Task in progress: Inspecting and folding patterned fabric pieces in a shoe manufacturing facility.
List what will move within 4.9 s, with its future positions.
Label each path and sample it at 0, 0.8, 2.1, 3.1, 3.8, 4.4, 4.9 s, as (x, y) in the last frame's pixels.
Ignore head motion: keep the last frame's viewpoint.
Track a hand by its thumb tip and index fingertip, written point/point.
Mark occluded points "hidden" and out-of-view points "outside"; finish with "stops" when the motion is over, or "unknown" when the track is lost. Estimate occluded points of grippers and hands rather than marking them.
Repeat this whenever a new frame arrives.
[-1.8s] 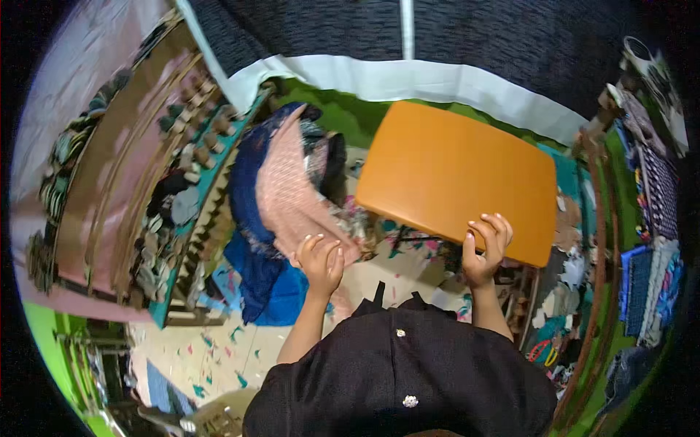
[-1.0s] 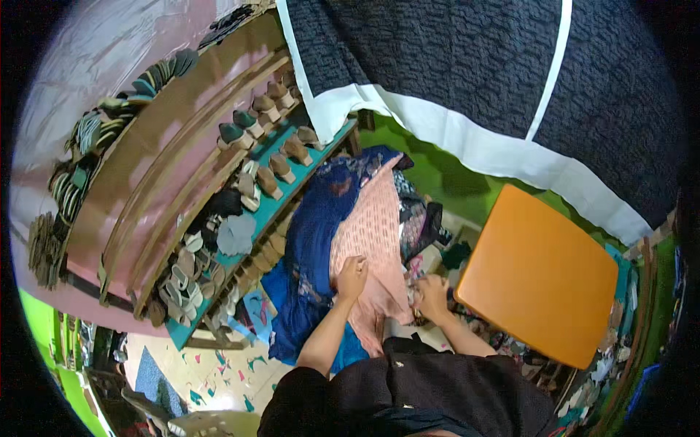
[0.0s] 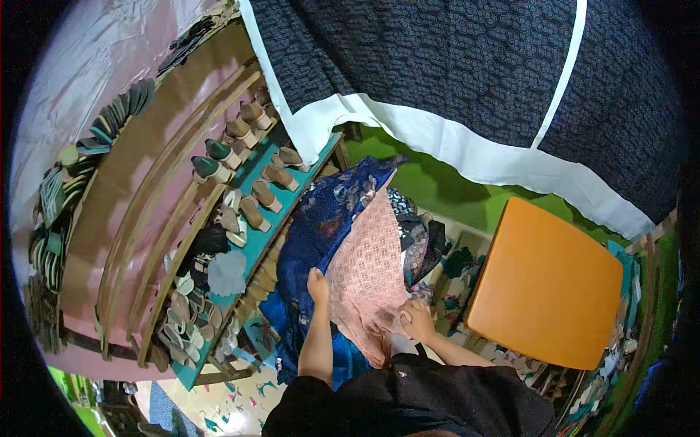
navy blue floral fabric: (306, 240) (348, 268) (530, 368) (486, 376) (518, 383) (514, 392) (524, 387)
left hand: (317, 270)/(316, 268) (404, 355)/(403, 348) (500, 401)/(505, 390) (470, 422)/(470, 407) (497, 410)/(499, 404) (538, 426)/(547, 420) (538, 425)/(542, 414)
right hand: (404, 319)/(401, 311) (391, 306)/(383, 290) (602, 380)/(609, 367) (509, 423)/(515, 416) (573, 419)/(580, 414) (540, 434)/(553, 417) (561, 425)/(570, 421)

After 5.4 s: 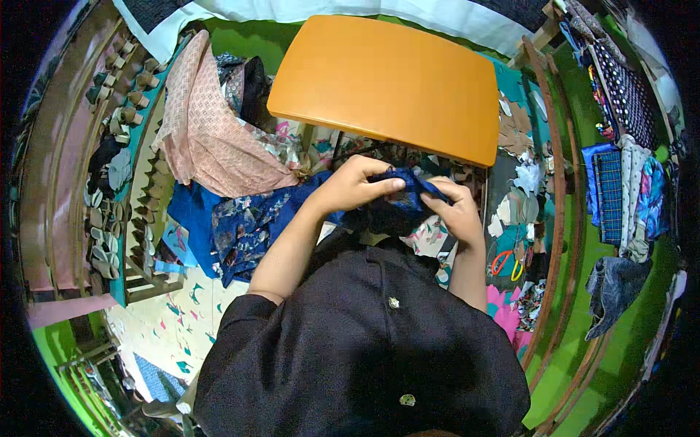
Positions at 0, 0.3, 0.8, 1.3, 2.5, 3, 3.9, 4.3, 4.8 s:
navy blue floral fabric: (399, 197) (408, 208) (421, 180) (467, 196) (421, 148) (441, 148) (405, 158) (395, 164) (393, 177)
left hand: (401, 191)/(396, 190) (406, 205)/(410, 185) (397, 187)/(402, 171) (364, 215)/(341, 200) (368, 151)/(375, 135) (345, 149)/(353, 133) (344, 100)/(346, 100) (391, 106)/(395, 139) (391, 143)/(392, 156)
right hand: (423, 200)/(418, 195) (458, 192)/(460, 162) (473, 162)/(469, 143) (658, 241)/(646, 237) (519, 102)/(524, 86) (569, 125)/(574, 122) (474, 167)/(485, 142) (415, 175)/(405, 160) (411, 174)/(415, 159)

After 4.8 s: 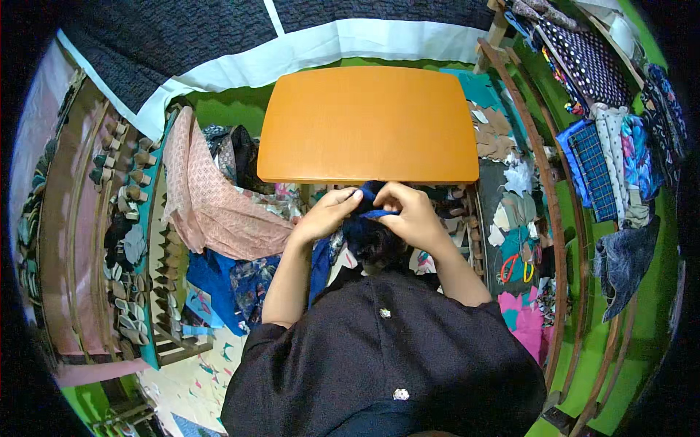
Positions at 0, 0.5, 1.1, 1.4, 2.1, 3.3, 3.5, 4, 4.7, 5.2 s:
navy blue floral fabric: (370, 224) (384, 238) (295, 207) (337, 205) (378, 264) (416, 256) (422, 251) (466, 142) (545, 195) (482, 199)
left hand: (362, 195)/(368, 204) (377, 236)/(363, 232) (156, 101)/(176, 88) (188, 97)/(204, 93) (266, 160)/(266, 152) (588, 189)/(592, 175) (536, 109)/(578, 156) (369, 158)/(379, 160) (517, 85)/(548, 98) (527, 118)/(549, 127)
right hand: (385, 218)/(385, 204) (399, 243)/(373, 197) (416, 243)/(411, 234) (473, 238)/(470, 227) (520, 299)/(518, 285) (398, 281)/(392, 265) (384, 250)/(378, 230) (598, 135)/(592, 112) (600, 255)/(607, 218) (480, 207)/(486, 199)

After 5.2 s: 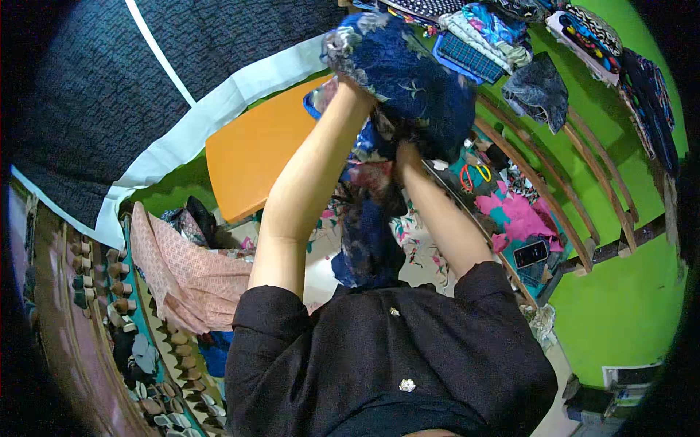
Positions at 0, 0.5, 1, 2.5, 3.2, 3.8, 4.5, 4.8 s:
navy blue floral fabric: (388, 120) (379, 115) (346, 197) (296, 273) (321, 283) (338, 280) (339, 235) (372, 196)
left hand: (365, 41)/(385, 40) (266, 40)/(281, 39) (211, 137)/(222, 142) (271, 234)/(268, 224) (300, 258)/(290, 244) (331, 254)/(324, 253) (340, 254)/(330, 252) (356, 253)/(350, 251)
right hand: (398, 138)/(400, 132) (411, 89)/(406, 88) (467, 165)/(457, 166) (308, 268)/(289, 212) (316, 250)/(313, 245) (342, 246)/(341, 245) (329, 171)/(331, 166) (424, 49)/(422, 44)

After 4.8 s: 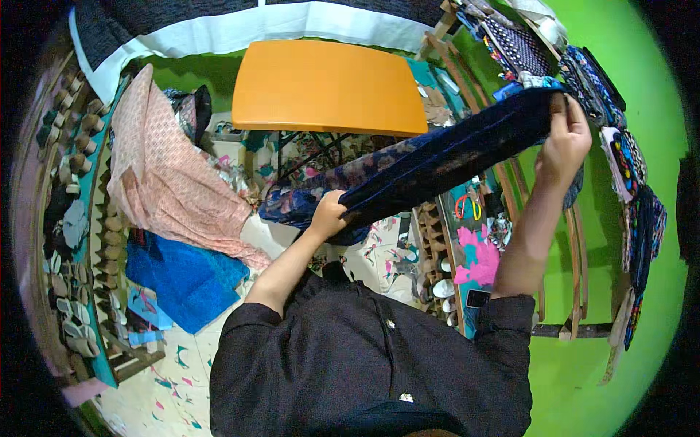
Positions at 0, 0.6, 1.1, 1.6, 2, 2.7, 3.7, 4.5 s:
navy blue floral fabric: (421, 169) (437, 193) (454, 197) (433, 192) (410, 202) (369, 148) (392, 97) (393, 106)
left hand: (351, 215)/(347, 210) (318, 226)/(321, 215) (328, 222)/(330, 213) (290, 196)/(290, 190) (264, 179)/(265, 175) (375, 95)/(370, 88) (346, 59)/(351, 57) (374, 72)/(369, 62)
right hand: (554, 96)/(551, 91) (583, 123)/(582, 121) (612, 127)/(608, 121) (622, 147)/(622, 144) (595, 174)/(593, 165) (385, 115)/(387, 111) (416, 61)/(419, 49) (402, 52)/(400, 41)

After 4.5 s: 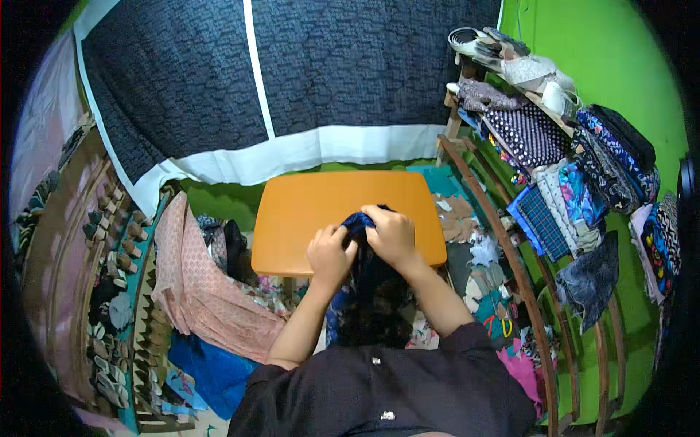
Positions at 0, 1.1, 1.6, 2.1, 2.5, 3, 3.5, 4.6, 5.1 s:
navy blue floral fabric: (369, 284) (364, 282) (375, 257) (385, 265) (379, 276) (349, 263) (342, 267) (356, 265) (352, 267)
left hand: (352, 243)/(346, 233) (338, 274)/(336, 266) (300, 239)/(304, 235) (333, 270)/(320, 264) (320, 268)/(324, 264) (324, 188)/(330, 195) (264, 225)/(275, 219) (325, 289)/(326, 283) (293, 270)/(294, 270)
right hand: (370, 224)/(366, 211) (373, 209)/(372, 196) (444, 173)/(451, 162) (454, 181)/(457, 173) (420, 215)/(420, 205) (364, 279)/(365, 253) (383, 242)/(376, 236) (362, 194)/(351, 189) (370, 198)/(362, 193)

